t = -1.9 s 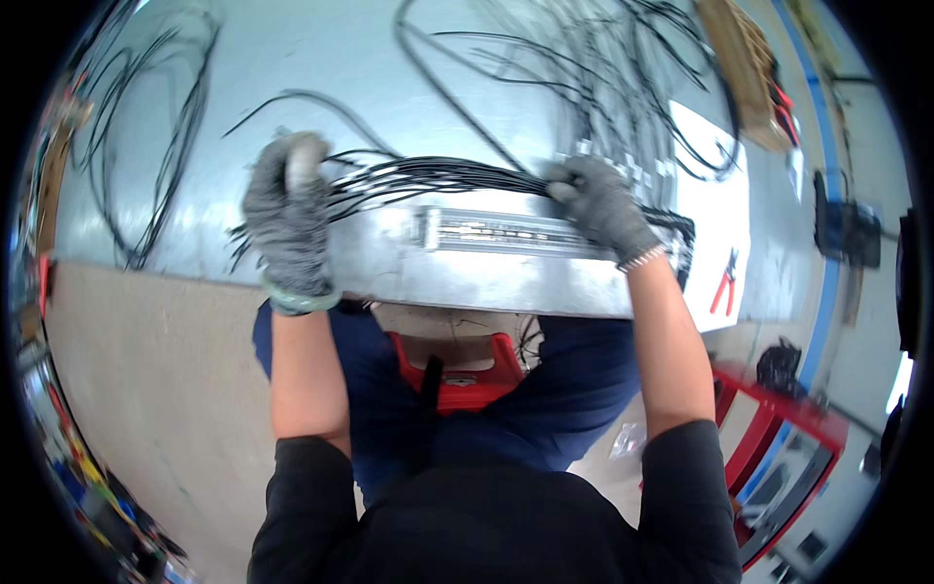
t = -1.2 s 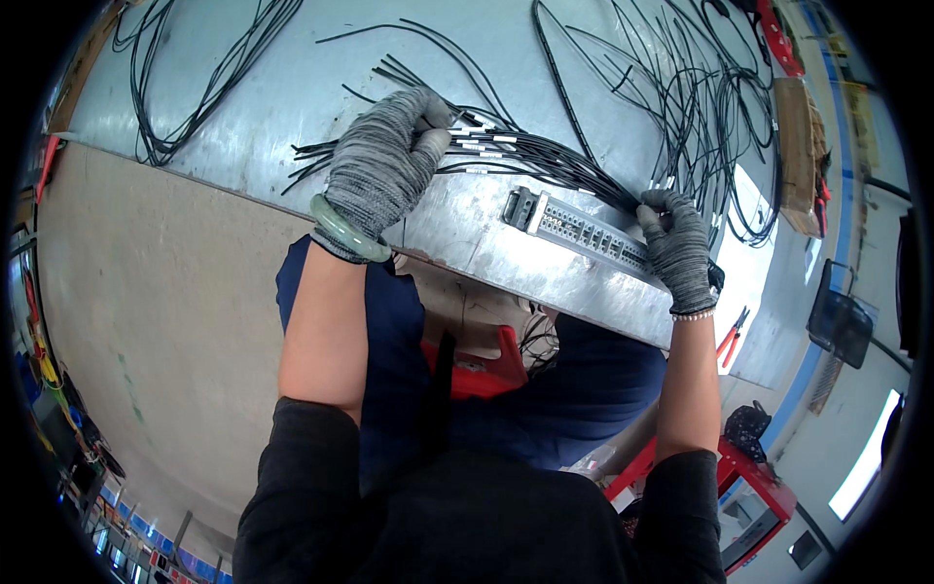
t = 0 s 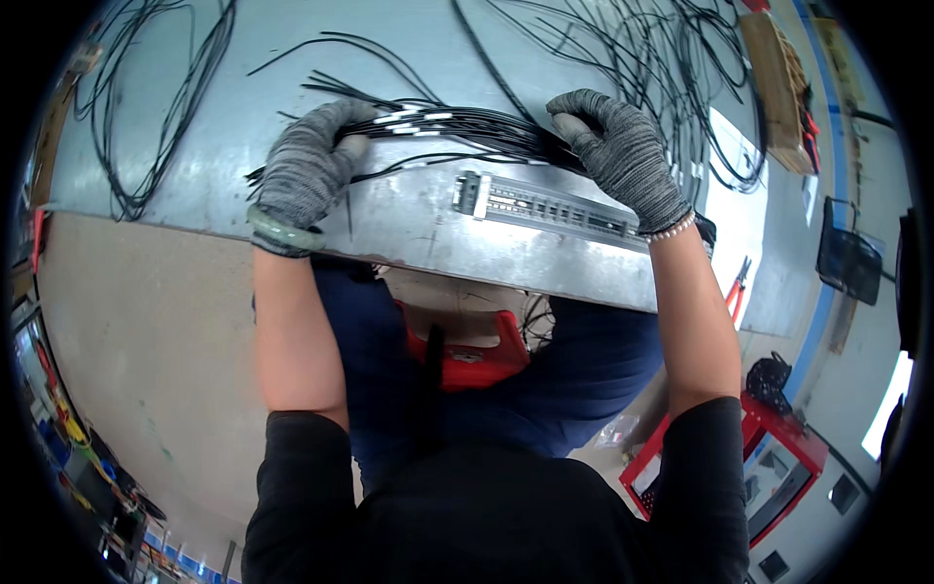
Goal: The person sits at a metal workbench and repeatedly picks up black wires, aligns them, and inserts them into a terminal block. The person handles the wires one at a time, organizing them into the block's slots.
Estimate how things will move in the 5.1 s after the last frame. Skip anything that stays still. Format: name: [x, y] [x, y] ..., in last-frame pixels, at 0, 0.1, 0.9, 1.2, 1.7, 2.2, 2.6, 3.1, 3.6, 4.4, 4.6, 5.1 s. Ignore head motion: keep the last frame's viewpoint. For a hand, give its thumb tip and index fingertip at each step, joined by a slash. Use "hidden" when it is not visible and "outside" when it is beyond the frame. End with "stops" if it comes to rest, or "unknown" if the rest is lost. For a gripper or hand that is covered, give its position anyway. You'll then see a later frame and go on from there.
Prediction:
black wire harness bundle: [540, 143] [510, 129] [494, 120] [517, 121] [495, 124] [501, 117] [503, 115] [472, 106] [541, 121] [460, 110] [455, 110] [454, 102]
black wire with white label: hidden hidden hidden hidden hidden hidden hidden [428, 93] [638, 117] [420, 74] [422, 73] [427, 67]
left hand: [354, 140]/[363, 114] [362, 144]/[369, 119] [373, 116]/[373, 98] [372, 118]/[372, 98] [373, 109]/[372, 94] [372, 102]/[371, 86] [377, 100]/[375, 85] [378, 92]/[376, 84] [369, 96]/[365, 93] [393, 116]/[388, 104] [395, 117]/[389, 105] [400, 104]/[389, 92]
right hand: [556, 118]/[556, 110] [521, 113]/[521, 100] [485, 102]/[485, 97] [513, 89]/[504, 84] [466, 102]/[468, 83] [466, 90]/[469, 80] [469, 88]/[471, 79] [450, 99]/[467, 85] [662, 6]/[661, 7] [432, 105]/[443, 87] stops

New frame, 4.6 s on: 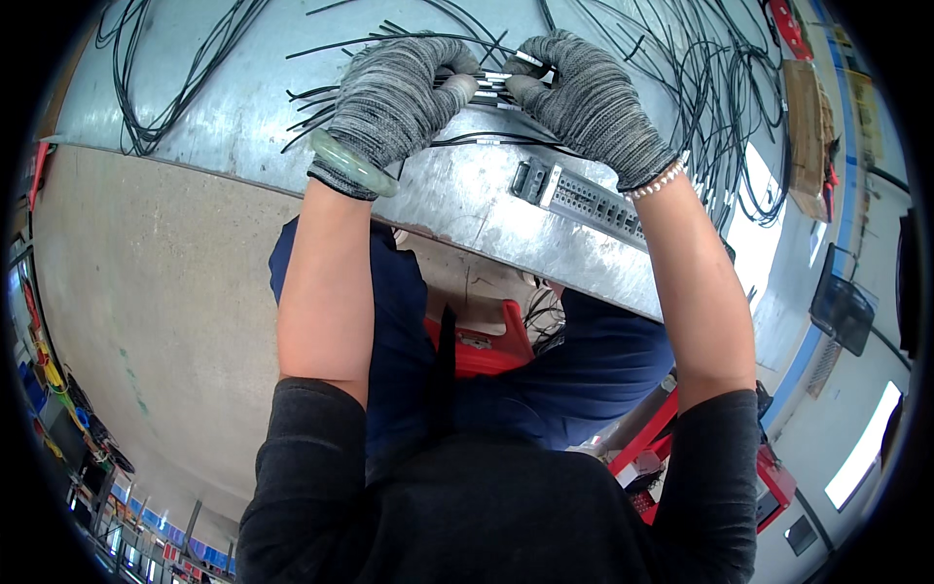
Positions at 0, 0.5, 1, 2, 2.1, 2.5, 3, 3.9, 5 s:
black wire harness bundle: [499, 93] [499, 85] [506, 86] [618, 164] [636, 181] [636, 181] [636, 181] [636, 181] [591, 151]
black wire with white label: [504, 50] [511, 45] [515, 45] [702, 144] [733, 124] [744, 198] [705, 201] [685, 143] [728, 186]
left hand: [469, 87]/[462, 73] [475, 75]/[462, 60] [476, 65]/[459, 52] [451, 30]/[437, 15] [443, 9]/outside [717, 200]/[757, 166] [652, 157]/[670, 145] [630, 116]/[633, 86] [648, 132]/[644, 112]
right hand: [514, 82]/[519, 61] [513, 77]/[521, 63] [523, 70]/[527, 63] [811, 118]/[786, 103] [803, 135]/[787, 126] [754, 204]/[748, 185] [746, 231]/[731, 221] [708, 199]/[691, 178] [735, 195]/[726, 180]

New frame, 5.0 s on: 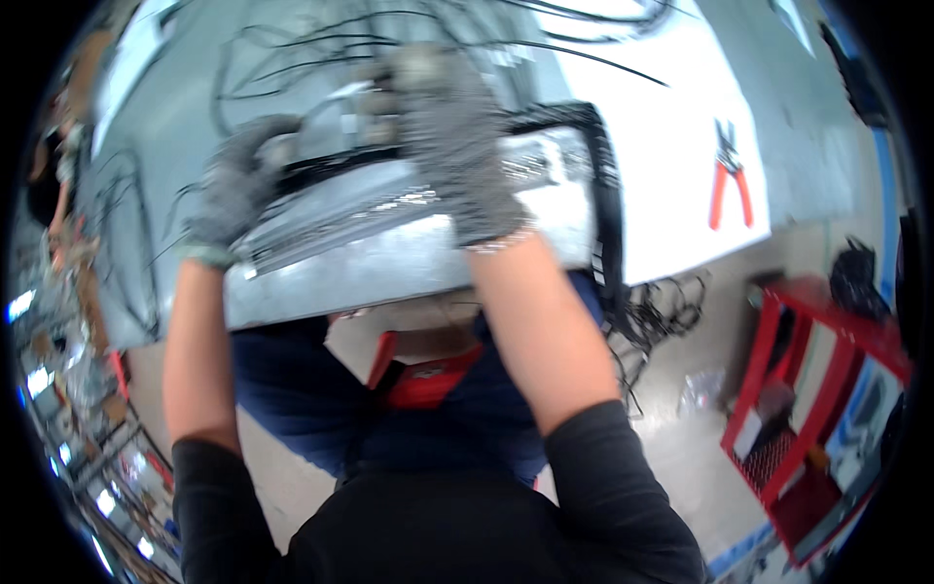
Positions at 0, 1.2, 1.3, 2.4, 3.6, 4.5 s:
black wire harness bundle: [365, 158] [411, 137] [407, 140] [401, 141] [356, 152] [358, 155]
black wire with white label: [365, 85] [435, 57] [435, 60] [390, 74] [269, 186] [245, 279]
left hand: [282, 145]/[286, 126] [322, 164]/[328, 159] [316, 165]/[322, 163] [326, 170]/[336, 162] [317, 162]/[318, 167] [326, 147]/[328, 135]
right hand: [372, 83]/[373, 76] [520, 28]/[503, 38] [522, 26]/[505, 37] outside [281, 175]/[286, 156] [348, 151]/[352, 138]

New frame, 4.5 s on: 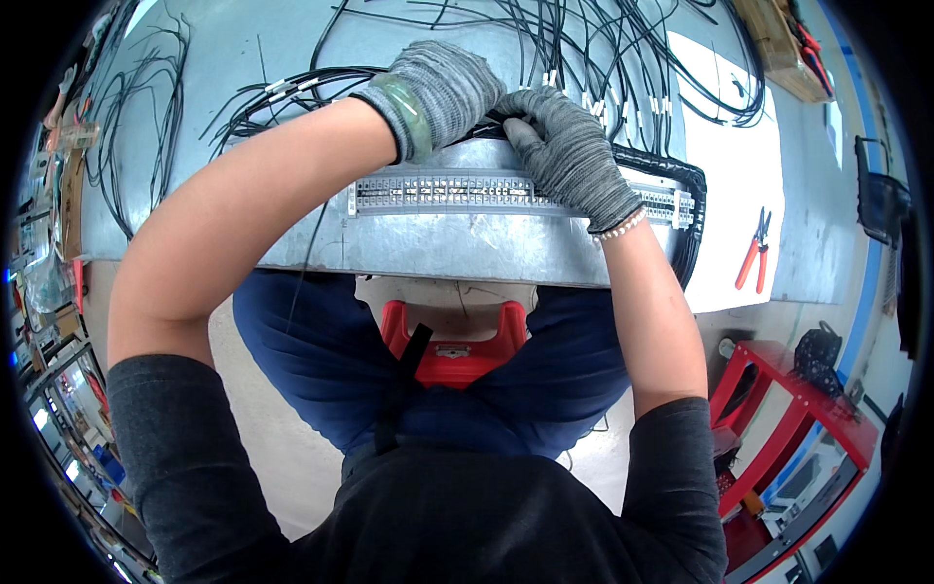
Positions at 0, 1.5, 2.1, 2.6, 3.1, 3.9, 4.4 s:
black wire harness bundle: [493, 126] [523, 134] [506, 128] [517, 131] [509, 137] [508, 137] [519, 129]
black wire with white label: [324, 212] [535, 52] [516, 53] [499, 55] [508, 67] stops
black spiral wrap strip: [324, 36] [324, 36] [324, 36] [324, 36] [324, 36] [324, 36] [495, 159]
left hand: [474, 106]/[472, 93] [509, 111]/[494, 91] [551, 52]/[527, 40] [510, 92]/[489, 95] [509, 99]/[485, 95] [476, 145]/[487, 114] [494, 128]/[495, 115]
right hand: [510, 122]/[506, 110] outside outside [540, 141]/[540, 123] [531, 141]/[527, 127] [534, 141]/[529, 128] [537, 136]/[534, 119]

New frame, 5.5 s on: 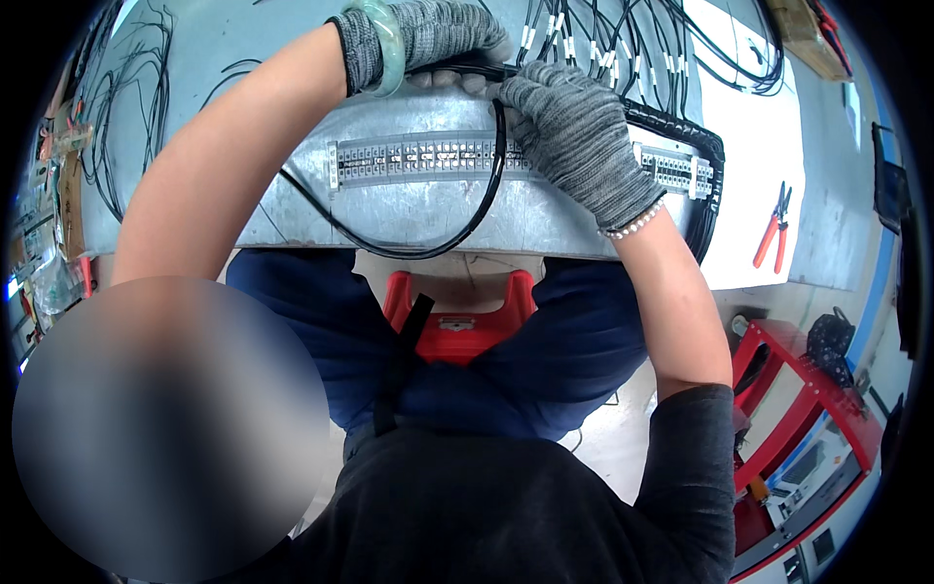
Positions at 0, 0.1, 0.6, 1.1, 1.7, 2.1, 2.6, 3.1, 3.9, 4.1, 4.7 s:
black wire harness bundle: [489, 70] [503, 75] [517, 73] [504, 94] [505, 100] [511, 103] [510, 104] [513, 102] [510, 105] [525, 109] [524, 100]
grey terminal block rail: [514, 155] [514, 155] [514, 155] [514, 155] [514, 155] [514, 155] [514, 155] [514, 155] [514, 155] [514, 155] [550, 141]
black spiral wrap strip: [416, 254] [412, 260] [336, 217] [335, 105] [306, 73] hidden hidden hidden hidden hidden hidden
left hand: [470, 76]/[456, 75] [517, 76]/[476, 80] [492, 78]/[484, 57] [476, 71]/[464, 74] [495, 90]/[480, 69] [488, 106]/[474, 91] [493, 103]/[476, 90] [489, 97]/[465, 92] [483, 100]/[473, 86] [475, 105]/[471, 90] [464, 91]/[456, 79]
right hand: [508, 110]/[502, 93] [507, 111]/[505, 95] [528, 87]/[537, 69] [519, 100]/[527, 80] [518, 106]/[526, 88] [493, 41]/[511, 33] [502, 44]/[498, 66] outside/[507, 18] [533, 106]/[537, 95] [712, 134]/[717, 127] [665, 186]/[708, 146]

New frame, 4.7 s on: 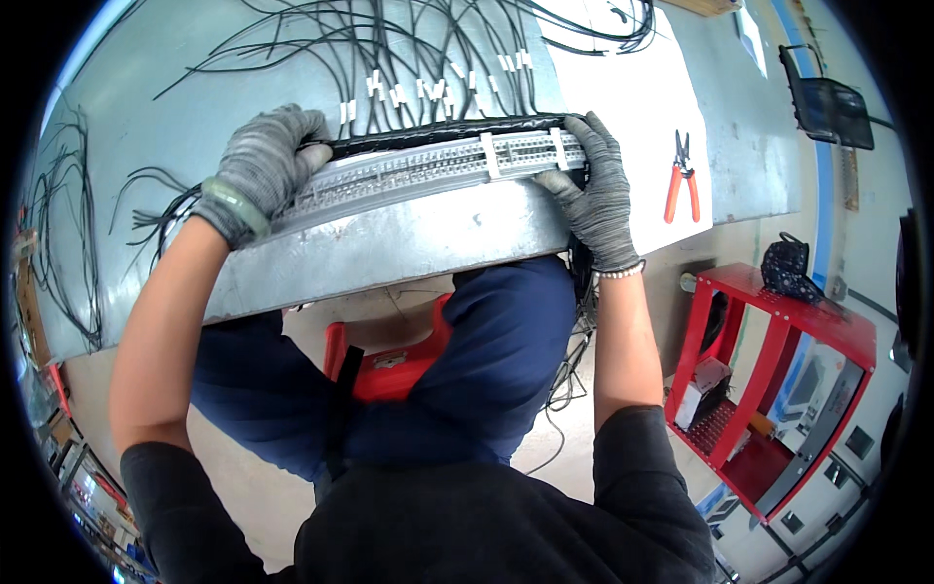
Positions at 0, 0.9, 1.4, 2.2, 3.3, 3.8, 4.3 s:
black wire harness bundle: [365, 143] [362, 138] [365, 142] [343, 144] [411, 128] [411, 130] [363, 144]
grey terminal block rail: [401, 172] [397, 166] [398, 169] [437, 158] [417, 153] [418, 153] [407, 160]
black spiral wrap strip: hidden hidden hidden hidden hidden [302, 129] [267, 62]
left hand: [321, 149]/[314, 139] [344, 199]/[329, 136] [348, 203]/[333, 141] [330, 206]/[327, 143] [316, 204]/[314, 143] [253, 138]/[264, 117] [164, 28]/outside
right hand: [537, 177]/[573, 123] [542, 174]/[582, 131] [491, 190]/[545, 108] [363, 202]/[363, 144] [338, 183]/[333, 155] [342, 177]/[337, 157] [359, 174]/[349, 158]

